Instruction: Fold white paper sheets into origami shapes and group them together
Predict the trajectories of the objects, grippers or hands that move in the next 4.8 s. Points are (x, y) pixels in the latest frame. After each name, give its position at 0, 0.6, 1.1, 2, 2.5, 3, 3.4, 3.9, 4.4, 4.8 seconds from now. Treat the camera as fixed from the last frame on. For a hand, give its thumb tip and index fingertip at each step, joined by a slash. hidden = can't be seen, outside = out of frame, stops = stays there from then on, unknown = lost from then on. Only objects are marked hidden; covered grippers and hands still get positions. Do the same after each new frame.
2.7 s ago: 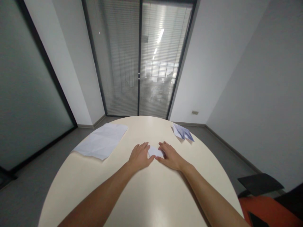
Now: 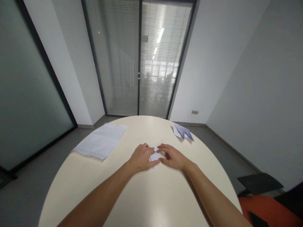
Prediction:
small folded white paper origami boat: (155, 156) (157, 152) (158, 149) (155, 149) stops
left hand: (159, 161)/(157, 154) (155, 157)/(156, 151) (151, 151)/(155, 146) (148, 152)/(154, 148) (155, 155)/(155, 153) (155, 157)/(156, 149) (155, 157)/(155, 149) (156, 157)/(156, 150) (156, 158)/(155, 150) (155, 158)/(155, 146)
right hand: (160, 160)/(157, 153) (161, 153)/(159, 147) (162, 150)/(160, 143) (163, 152)/(156, 151) (159, 156)/(156, 152) (158, 159)/(154, 150) (158, 158)/(158, 161) (159, 152)/(154, 150) (158, 159)/(154, 147) (159, 159)/(155, 143)

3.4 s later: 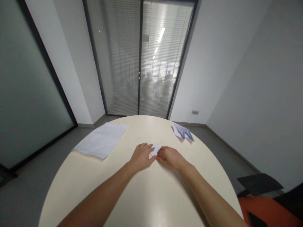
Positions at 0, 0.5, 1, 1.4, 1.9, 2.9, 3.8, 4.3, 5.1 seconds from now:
small folded white paper origami boat: (155, 150) (156, 151) (155, 151) (156, 151) (157, 149) (157, 146) (156, 143) (154, 143) (156, 148)
left hand: (155, 157)/(155, 149) (156, 156)/(156, 150) (156, 158)/(155, 150) (156, 157)/(155, 146) (153, 149)/(154, 142) (155, 147)/(156, 147) (148, 141)/(148, 140) (143, 137)/(140, 134) (151, 149)/(155, 142)
right hand: (158, 158)/(158, 161) (159, 152)/(154, 150) (158, 159)/(154, 147) (159, 158)/(155, 142) (158, 149)/(157, 145) (160, 147)/(156, 146) (166, 140)/(165, 140) (169, 142)/(167, 140) (168, 146)/(164, 146)

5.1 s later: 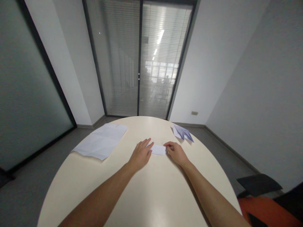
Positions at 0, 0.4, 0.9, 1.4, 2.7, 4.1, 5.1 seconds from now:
small folded white paper origami boat: (156, 149) (153, 150) (153, 151) (154, 151) (154, 150) (157, 149) (158, 140)
left hand: (150, 151)/(155, 143) (150, 151)/(153, 144) (152, 154)/(152, 145) (153, 154)/(154, 146) (150, 151)/(148, 143) (149, 148)/(149, 147) (143, 147)/(142, 139)
right hand: (167, 147)/(164, 147) (156, 154)/(153, 144) (152, 158)/(152, 146) (155, 156)/(155, 146) unknown

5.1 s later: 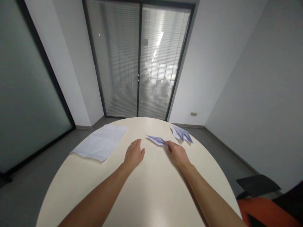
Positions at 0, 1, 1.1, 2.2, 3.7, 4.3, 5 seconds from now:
small folded white paper origami boat: (157, 141) (164, 134) (165, 133) (168, 133) stops
large creased white paper sheet: (101, 142) (101, 142) (101, 142) (101, 142) (144, 154) (153, 161) (153, 161)
left hand: (142, 149)/(141, 140) (142, 149)/(142, 142) (142, 148)/(141, 143) (140, 147)/(139, 141) (147, 153)/(147, 149) (147, 156)/(146, 146) (148, 156)/(144, 146)
right hand: (170, 148)/(166, 145) (172, 143)/(165, 137) (172, 142)/(166, 138) (161, 147)/(161, 146) (151, 155)/(150, 147) (148, 153)/(146, 146) (153, 153)/(157, 144)

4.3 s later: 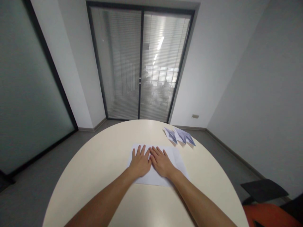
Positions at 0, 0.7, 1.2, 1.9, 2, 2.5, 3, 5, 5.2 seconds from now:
large creased white paper sheet: (157, 164) (157, 164) (156, 163) (153, 161) (153, 160) (153, 160) (154, 161) (154, 154) (154, 158)
left hand: (151, 158)/(150, 149) (152, 159)/(148, 148) (148, 156)/(146, 147) (146, 154)/(144, 145) (146, 154)/(143, 145) (145, 153)/(143, 145) (144, 152)/(141, 144) (131, 139)/(127, 131) (141, 146)/(140, 137)
right hand: (152, 156)/(150, 149) (157, 156)/(160, 146) (151, 157)/(151, 149) (151, 158)/(152, 148) (152, 158)/(154, 148) (158, 154)/(161, 146) (157, 156)/(161, 146) (153, 170)/(143, 167) (149, 189)/(141, 177)

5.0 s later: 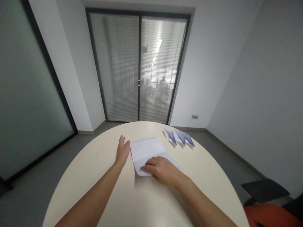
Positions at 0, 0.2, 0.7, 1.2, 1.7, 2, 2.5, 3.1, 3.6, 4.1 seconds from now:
large creased white paper sheet: (151, 155) (152, 159) (153, 175) (152, 174) (153, 162) (150, 159) (149, 155) (150, 153) (150, 148) (150, 146)
left hand: (129, 141)/(125, 133) (139, 148)/(138, 139) (149, 163)/(150, 152) (148, 162)/(147, 151) (147, 160)/(147, 152) (145, 158)/(144, 151) (144, 159)/(145, 154) (147, 170)/(149, 158) (140, 156)/(142, 154) (139, 152)/(138, 143)
right hand: (151, 172)/(141, 169) (146, 190)/(138, 179) (151, 162)/(149, 153) (158, 155)/(161, 147) (152, 163)/(151, 152) (157, 161)/(154, 153) (158, 164)/(155, 156) (159, 171)/(157, 154) (161, 161)/(159, 154) (164, 154)/(162, 153)

